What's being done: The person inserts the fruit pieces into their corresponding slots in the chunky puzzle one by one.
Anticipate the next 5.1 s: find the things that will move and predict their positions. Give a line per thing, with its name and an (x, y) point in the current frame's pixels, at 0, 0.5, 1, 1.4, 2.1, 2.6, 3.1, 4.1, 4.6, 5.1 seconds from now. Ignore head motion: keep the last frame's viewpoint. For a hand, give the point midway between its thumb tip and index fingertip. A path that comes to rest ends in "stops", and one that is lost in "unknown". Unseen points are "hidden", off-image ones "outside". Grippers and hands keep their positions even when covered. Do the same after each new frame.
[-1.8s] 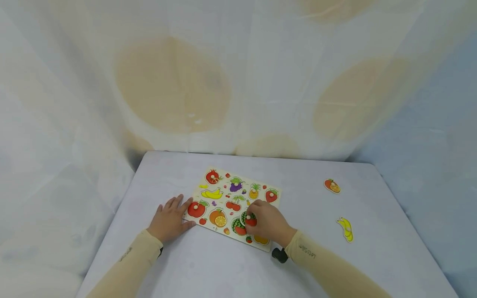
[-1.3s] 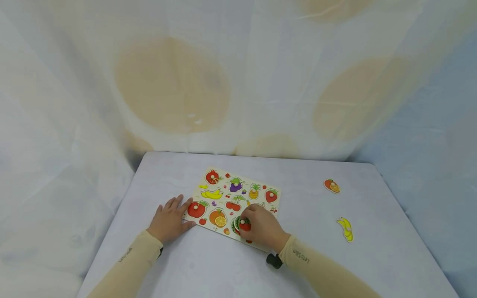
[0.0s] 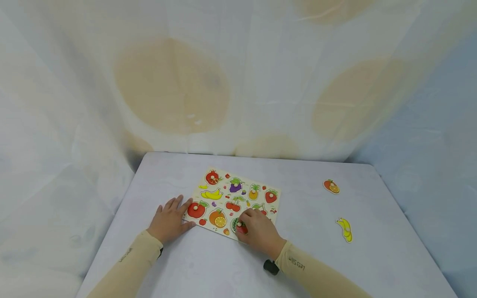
right hand: (238, 228) (238, 228) (238, 229) (239, 229) (244, 225) (278, 214) (305, 199) (329, 188) stops

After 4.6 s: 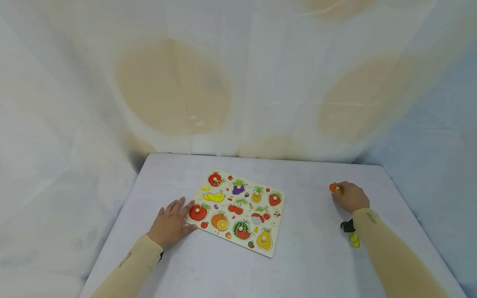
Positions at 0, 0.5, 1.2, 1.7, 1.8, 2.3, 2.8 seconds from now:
orange fruit puzzle piece: (337, 189) (337, 190) (336, 191) (335, 191) (332, 191) (305, 189) (261, 199)
right hand: (337, 190) (338, 192) (337, 193) (334, 193) (332, 192) (304, 190) (262, 199)

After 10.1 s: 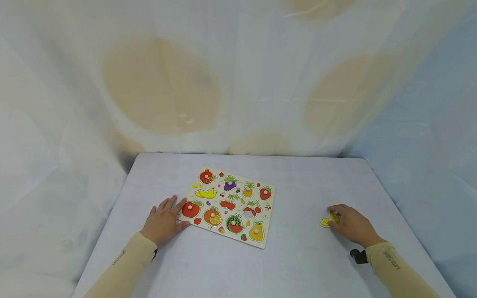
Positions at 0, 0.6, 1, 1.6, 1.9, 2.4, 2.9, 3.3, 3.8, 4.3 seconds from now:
banana puzzle piece: (331, 220) (330, 220) (329, 221) (329, 221) (327, 219) (324, 218) (323, 218) (323, 218) (321, 216) (290, 201)
right hand: (329, 218) (327, 220) (328, 222) (329, 220) (328, 218) (324, 217) (324, 216) (324, 218) (322, 214) (291, 199)

